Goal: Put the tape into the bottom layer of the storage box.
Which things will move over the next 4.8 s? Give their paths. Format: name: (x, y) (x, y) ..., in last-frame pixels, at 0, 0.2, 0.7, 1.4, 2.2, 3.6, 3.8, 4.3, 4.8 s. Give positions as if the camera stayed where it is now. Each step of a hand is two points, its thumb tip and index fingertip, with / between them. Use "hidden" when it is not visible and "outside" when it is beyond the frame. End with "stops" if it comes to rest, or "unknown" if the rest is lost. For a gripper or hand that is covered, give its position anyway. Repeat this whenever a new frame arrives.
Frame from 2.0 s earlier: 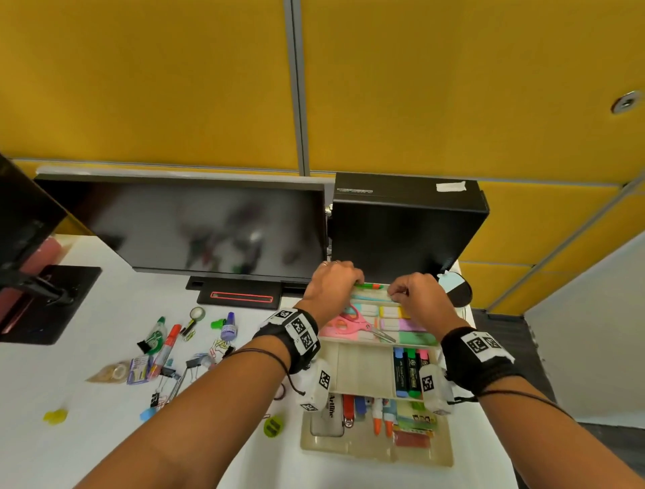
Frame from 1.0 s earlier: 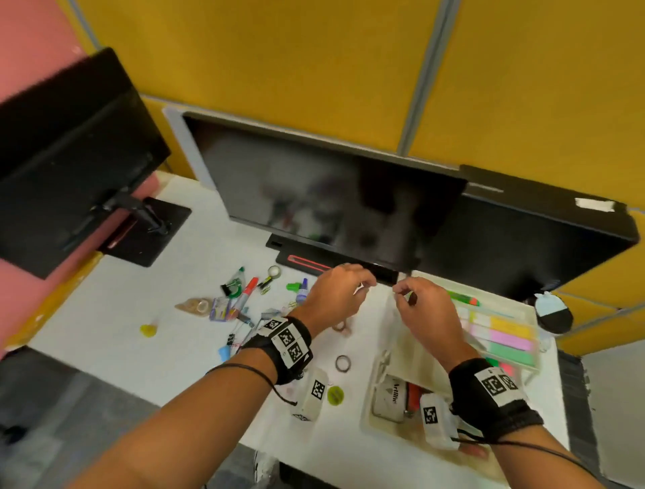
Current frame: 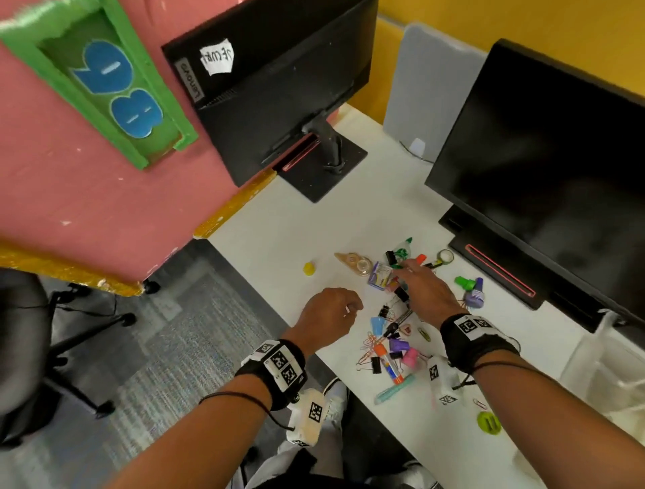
orange-capped marker: (418, 260) (427, 261) (467, 286) (548, 333) outside outside stops
slim grey pen with blue tip: (400, 320) (400, 320) (418, 314) (530, 336) outside hidden hidden hidden hidden
teal pen-shaped cutter: (394, 389) (394, 389) (394, 389) (394, 389) (394, 389) (394, 389) (394, 390) (394, 391) (416, 361)
left hand: (350, 312)/(360, 309) (361, 327)/(368, 320) (401, 319)/(397, 313) (431, 309)/(427, 299) outside (604, 347)/(619, 343) (491, 333)/(502, 334) (377, 333)/(388, 331) (350, 313)/(361, 307)
right hand: (414, 292)/(394, 274) (410, 293)/(400, 281) (450, 280)/(456, 277) (555, 348)/(569, 353) outside outside (598, 402)/(592, 392) (411, 390)/(401, 372) (435, 369)/(428, 358)

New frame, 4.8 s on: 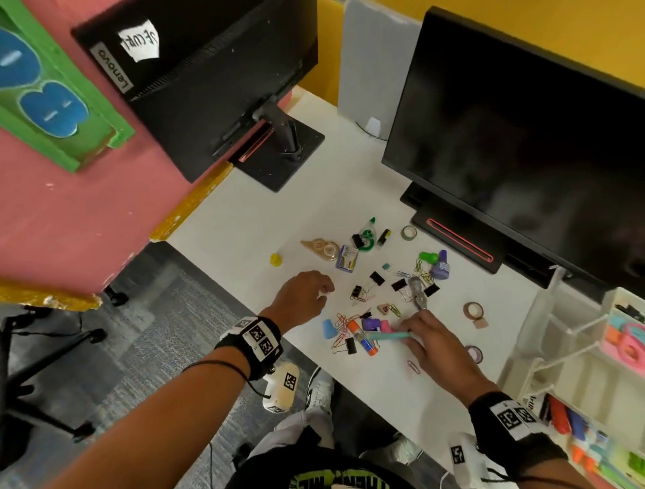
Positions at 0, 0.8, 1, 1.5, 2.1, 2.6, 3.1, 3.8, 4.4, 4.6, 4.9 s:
teal pen-shaped cutter: (388, 336) (476, 296) (563, 303) outside outside stops
small blue staple box: (347, 258) (375, 266) (420, 291) (554, 354) (632, 423) (624, 415) (624, 389) (630, 391) stops
green correction tape dispenser: (367, 236) (367, 236) (367, 236) (367, 236) (367, 236) (367, 236) (367, 236) (367, 236) (367, 236) (366, 245) (370, 252)
left hand: (321, 299)/(331, 292) (377, 281)/(374, 268) (425, 307)/(421, 290) (554, 380)/(558, 357) (633, 447)/(641, 425) (628, 431)/(636, 414) (604, 427)/(617, 417) (418, 309)/(425, 307) (309, 313)/(313, 309) (303, 317)/(308, 314) (315, 282)/(320, 274)
right hand: (406, 341)/(399, 332) (491, 318)/(483, 306) (586, 322)/(574, 309) outside outside (641, 443)/(636, 431) (644, 408)/(639, 410) (462, 319)/(462, 309) (388, 250)/(358, 223) (382, 253)/(360, 234) (376, 261)/(370, 243)

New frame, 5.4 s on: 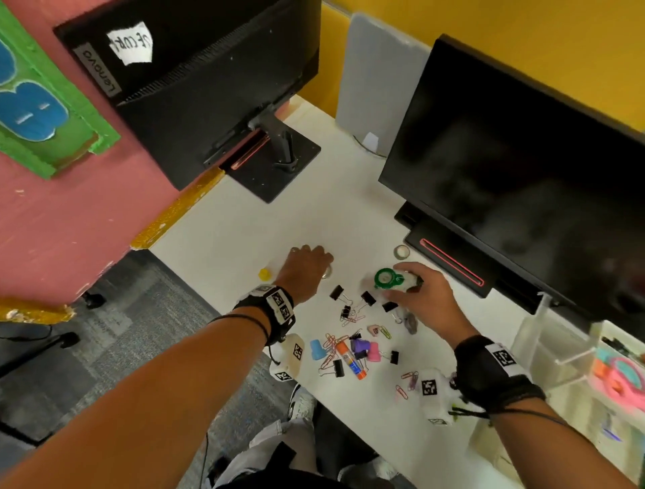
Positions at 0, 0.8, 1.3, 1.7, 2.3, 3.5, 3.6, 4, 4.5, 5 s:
green correction tape dispenser: (389, 278) (525, 425) outside outside hidden (523, 465) (523, 466) (522, 454) (517, 455) hidden
beige correction tape dispenser: (326, 270) (497, 398) outside (565, 479) (529, 447) hidden hidden hidden (519, 449) (526, 456)
left hand: (313, 280)/(329, 258) (504, 418)/(506, 388) outside/(559, 468) (559, 485)/(543, 445) (525, 471)/(522, 445) (506, 442)/(513, 445) (508, 442)/(513, 448) (507, 447)/(510, 449) (506, 442)/(513, 444) (513, 444)/(515, 440)
right hand: (385, 294)/(394, 269) (533, 432)/(531, 421) outside (579, 488)/outside (528, 450)/(542, 481) (551, 478)/(546, 478) (555, 480)/(547, 477) (527, 469)/(520, 483) (528, 467)/(531, 430) (548, 471)/(543, 459)

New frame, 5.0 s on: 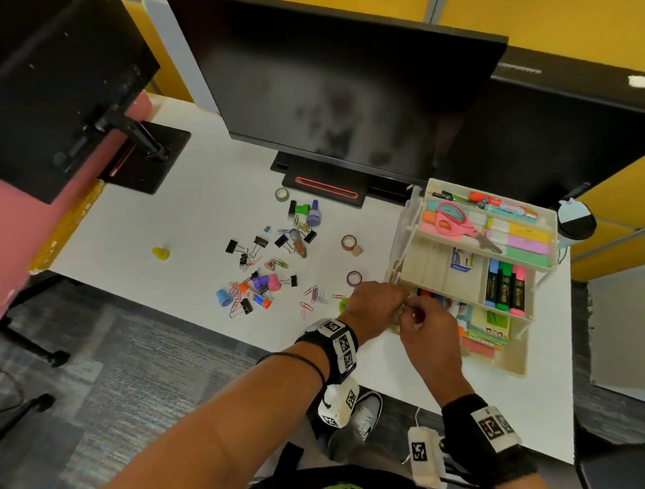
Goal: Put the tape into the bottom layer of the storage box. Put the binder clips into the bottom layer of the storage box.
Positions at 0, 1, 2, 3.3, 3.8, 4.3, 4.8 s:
beige correction tape dispenser: (401, 311) hidden hidden (394, 297) stops
brown tape roll: (349, 242) hidden (288, 249) (295, 264) (310, 261) (388, 254) (411, 259)
small blue eraser: (224, 297) hidden (213, 301) (190, 255) stops
small pink eraser: (274, 282) (274, 282) (274, 282) (274, 282) (276, 283) (311, 256) (316, 260)
left hand: (393, 307)/(394, 304) (221, 281)/(224, 273) (214, 315)/(216, 284) (262, 281)/(265, 267) (266, 291)/(269, 282) (310, 267)/(313, 251) (318, 262)/(321, 256)
right hand: (409, 311)/(403, 303) (334, 256)/(330, 258) (279, 254)/(282, 256) (288, 269)/(285, 260) (303, 268)/(305, 252) (381, 261)/(383, 250) (410, 264)/(400, 263)

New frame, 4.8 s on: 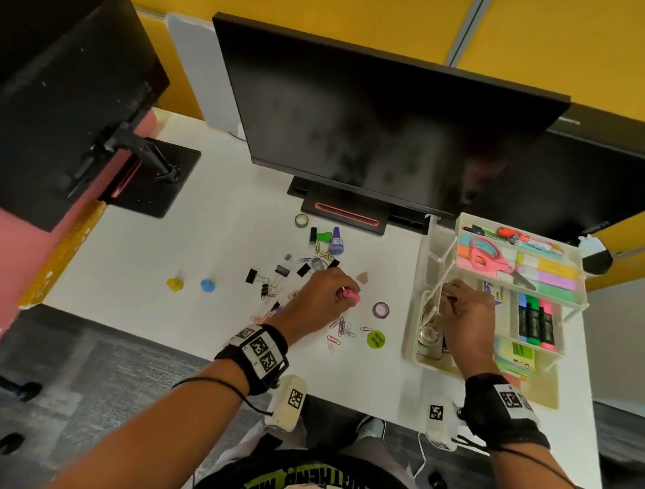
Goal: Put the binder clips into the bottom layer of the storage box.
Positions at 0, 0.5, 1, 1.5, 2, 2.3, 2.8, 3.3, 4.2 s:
brown tape roll: (447, 294) (453, 275) stops
purple tape roll: (381, 310) (381, 310) (379, 311) (455, 293) (450, 290) stops
small pink eraser: (351, 295) (348, 305) (357, 308) (367, 320) (352, 316) (365, 322) (295, 298) (192, 307) (183, 295)
round lime-green sharpener: (376, 339) (376, 339) (376, 339) (376, 339) (376, 339) (372, 339) (351, 313) (289, 287) (339, 280)
left hand: (355, 298)/(358, 292) (353, 310)/(355, 303) (362, 311)/(363, 305) (370, 326)/(372, 314) (356, 322)/(356, 313) (369, 328)/(370, 318) (295, 303)/(299, 289) (192, 305)/(190, 309) (308, 271)/(308, 260)
right hand: (446, 299)/(437, 298) (445, 296)/(440, 292) (383, 317)/(381, 316) (452, 296)/(453, 300) (382, 338)/(379, 322) (380, 349)/(374, 329) (346, 324)/(352, 308) (285, 297)/(289, 276) (335, 290)/(339, 269)

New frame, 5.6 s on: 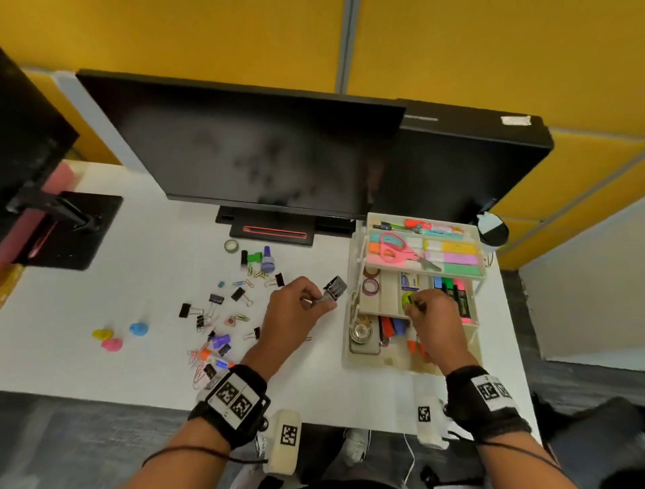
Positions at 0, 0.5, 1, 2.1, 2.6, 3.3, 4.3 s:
clear grey sharpener: (335, 288) (399, 302) (436, 300) (424, 286) stops
tan triangular eraser: (296, 290) (296, 290) (296, 290) (296, 290) (292, 296) (285, 307) (428, 310)
left hand: (334, 303)/(320, 299) (401, 307)/(402, 299) (429, 321)/(434, 305) (366, 312)/(372, 293) (230, 328)/(239, 312) (225, 329)/(234, 321) (403, 314)/(407, 309)
right hand: (412, 307)/(413, 303) (422, 309)/(424, 298) (433, 310)/(433, 293) (398, 302)/(394, 296) (293, 307)/(287, 286) (277, 307)/(282, 301) (430, 310)/(434, 303)

